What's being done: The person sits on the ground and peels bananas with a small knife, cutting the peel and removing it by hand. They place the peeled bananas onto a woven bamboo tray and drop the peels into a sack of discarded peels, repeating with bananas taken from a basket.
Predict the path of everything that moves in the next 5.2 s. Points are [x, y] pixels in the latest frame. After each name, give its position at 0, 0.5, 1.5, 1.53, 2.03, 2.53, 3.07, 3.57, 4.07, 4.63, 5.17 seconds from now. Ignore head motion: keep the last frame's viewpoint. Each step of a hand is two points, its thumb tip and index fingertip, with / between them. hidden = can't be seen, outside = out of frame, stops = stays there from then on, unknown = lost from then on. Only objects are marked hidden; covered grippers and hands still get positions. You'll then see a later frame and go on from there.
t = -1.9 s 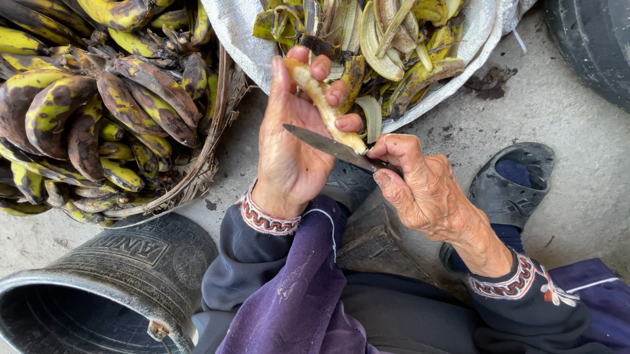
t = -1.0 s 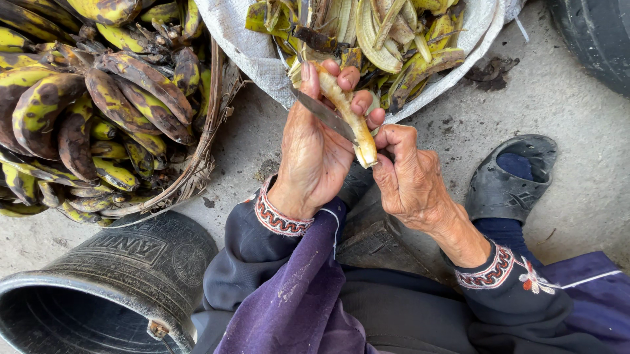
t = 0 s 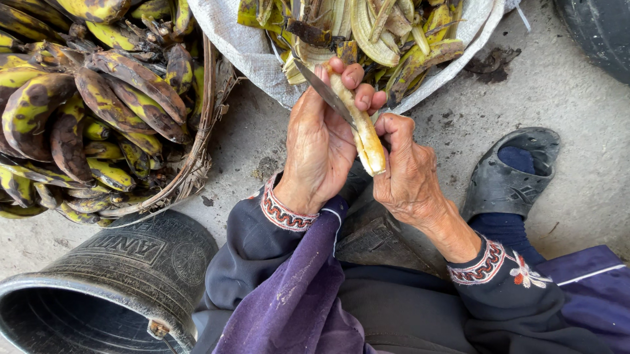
small knife: [337, 103] [335, 99] [343, 98] [345, 97] [435, 73] [458, 70] outside outside outside outside outside
peeled banana: [356, 120] [361, 119] [362, 120] [364, 119] [410, 110] [458, 133] [494, 157] hidden hidden outside outside
left hand: [320, 71]/[341, 69] [319, 80]/[338, 74] [343, 76]/[357, 59] [347, 77]/[360, 57] [390, 46]/[423, 42] [430, 51]/[497, 54] [475, 47]/[545, 97] [450, 11]/[514, 17] outside outside outside
right hand: [376, 146]/[381, 123] [373, 144]/[380, 120] [387, 142]/[395, 117] [392, 141]/[402, 117] [450, 118]/[497, 73] [466, 112]/[503, 66] outside outside outside outside outside

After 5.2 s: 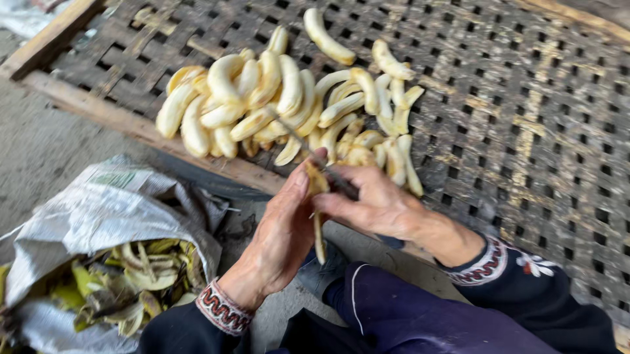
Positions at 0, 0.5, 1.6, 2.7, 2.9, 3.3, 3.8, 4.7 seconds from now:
small knife: [333, 177] hidden [234, 231] [132, 272] [136, 274] [146, 276] [157, 296] [159, 321]
yellow banana with dark patches: outside outside hidden [64, 325] [80, 314] [104, 307] [129, 319] [159, 327]
left hand: [299, 179]/[322, 156] [247, 260]/[246, 231] outside [109, 340]/[89, 337] [132, 336]/[112, 336] [152, 348]/[144, 334] [181, 314]/[161, 302] [186, 324]/[173, 313]
right hand: [322, 202]/[317, 189] [365, 168]/[358, 158] [234, 243]/[232, 237] [146, 277]/[141, 267] [149, 276]/[145, 267] [159, 280]/[155, 269] [173, 293]/[169, 291] [185, 312]/[162, 303]

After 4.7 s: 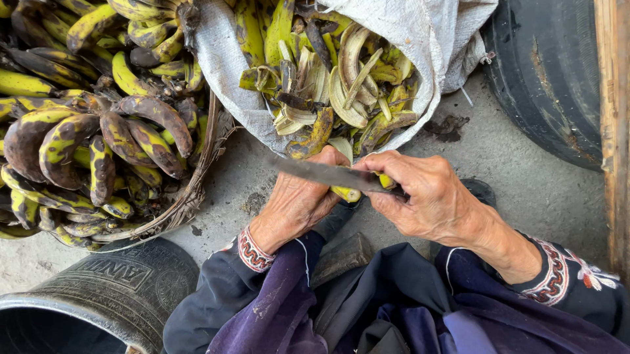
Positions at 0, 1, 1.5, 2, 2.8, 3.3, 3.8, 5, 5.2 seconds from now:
small knife: [340, 177] [326, 150] [327, 157] [329, 165] [333, 166] [348, 159] [364, 172] [367, 115] [389, 123]
yellow banana with dark patches: [343, 190] [278, 139] [278, 141] [249, 136] [312, 157] [326, 166] [331, 155] [334, 132] [341, 136]
left hand: [346, 192]/[345, 172] [262, 131]/[288, 126] [263, 134]/[281, 125] [196, 128]/[230, 122] [275, 133]/[306, 138] [323, 150]/[326, 148] [342, 175]/[330, 126] [348, 151]/[331, 105] [348, 159]/[336, 102]
right hand: [369, 193]/[361, 165] [383, 190]/[353, 142] [386, 194]/[352, 152] [382, 194]/[345, 160] [353, 183]/[347, 162] [353, 179]/[356, 169] [353, 185]/[364, 153] [353, 148]/[348, 133] [358, 143]/[351, 144]

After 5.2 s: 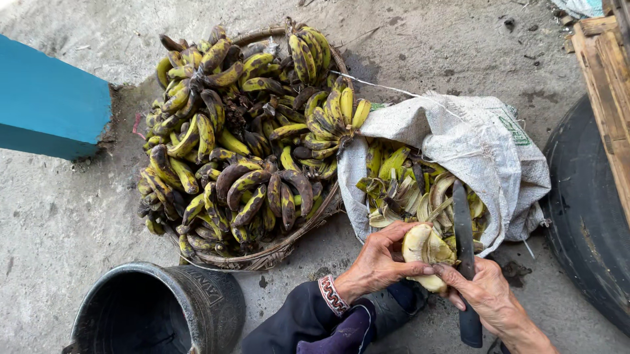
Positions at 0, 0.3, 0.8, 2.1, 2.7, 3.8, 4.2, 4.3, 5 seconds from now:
small knife: [466, 258] [452, 241] [515, 196] [394, 273] [390, 270] [433, 240] [401, 248] [433, 273] [496, 281]
yellow banana with dark patches: [423, 253] [413, 255] [379, 262] [370, 239] [387, 253] [401, 283] [408, 272] [430, 291] hidden
spotted yellow banana peel: hidden hidden [460, 205] [400, 178] stops
left hand: [429, 271]/[428, 225] [420, 261]/[421, 217] [385, 261]/[405, 225] [340, 210]/[355, 209] [360, 217]/[374, 224] [410, 257]/[414, 235] [385, 244]/[416, 238] [388, 259]/[431, 240] [320, 219]/[324, 186]
right hand: [435, 265]/[427, 264] [437, 269]/[440, 252] [470, 234]/[488, 213] [419, 300]/[413, 271] [419, 297]/[415, 272] [441, 276]/[452, 248] [407, 290]/[423, 258] [426, 300]/[440, 266] [580, 328]/[592, 305]

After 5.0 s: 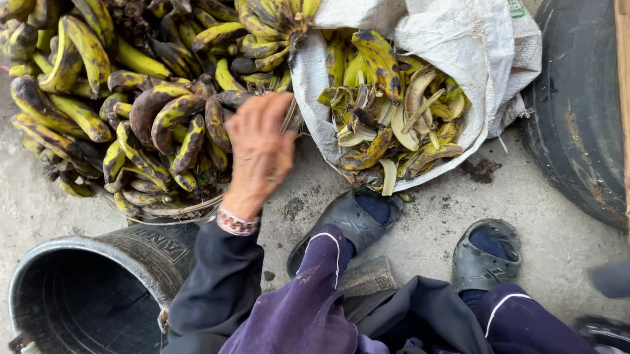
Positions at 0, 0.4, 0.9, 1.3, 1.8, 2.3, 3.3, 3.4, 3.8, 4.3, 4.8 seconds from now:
small knife: [483, 167] [515, 165] [547, 114] [404, 100] [375, 85] [384, 102] [372, 146] [370, 149] [417, 131] [401, 137] [480, 138]
dark brown banana: [231, 99] [253, 110] [169, 48] [214, 51] [339, 105] [358, 137] [345, 139] [334, 133] [334, 138] [370, 160] [297, 128]
left hand: [287, 133]/[287, 88] [245, 118]/[244, 81] [168, 53]/[157, 46] [195, 66]/[209, 57] [323, 127]/[326, 114] [348, 158]/[346, 141] [346, 141]/[346, 130] [331, 131]/[338, 125] [334, 134]/[338, 118] [367, 168]/[369, 143] [278, 122]/[290, 104]
right hand: [569, 196]/[582, 172] [512, 206]/[514, 179] [541, 180]/[548, 135] [391, 112]/[384, 81] [380, 116]/[375, 87] [391, 136]/[388, 122] [389, 172]/[373, 166] [389, 181]/[373, 173] [393, 166]/[392, 147] [384, 154]/[387, 151] [417, 144]/[418, 136]

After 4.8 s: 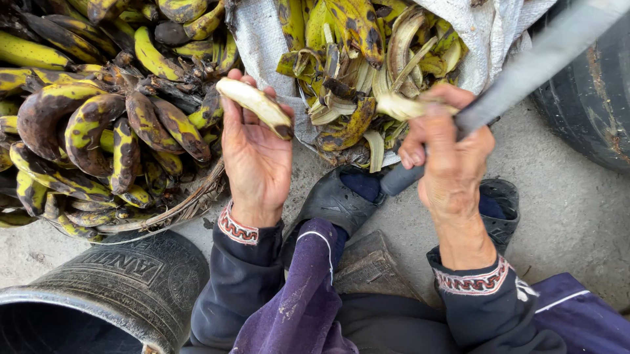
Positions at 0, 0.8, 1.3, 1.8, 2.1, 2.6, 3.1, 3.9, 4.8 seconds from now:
small knife: [502, 93] [364, 102] [430, 97] [380, 92] [420, 95] [406, 104] [390, 114] [322, 160] [307, 146]
dark brown banana: [256, 104] [313, 123] [320, 130] [346, 142] [326, 124] [302, 118] [298, 122] [275, 125] [308, 143]
left hand: [228, 102]/[240, 73] [282, 111]/[301, 85] [352, 151]/[328, 91] [365, 168]/[358, 110] [334, 134]/[334, 99] [290, 113]/[282, 76] [282, 113]/[282, 85] [223, 106]/[250, 101] [262, 120]/[290, 125]
right hand: [416, 110]/[415, 97] [348, 141]/[353, 135] [376, 131]/[379, 120] [360, 142]/[365, 128] [377, 124]/[386, 114] [343, 152]/[360, 104] [361, 141]/[373, 107] [351, 181]/[341, 154] [340, 175]/[337, 145]

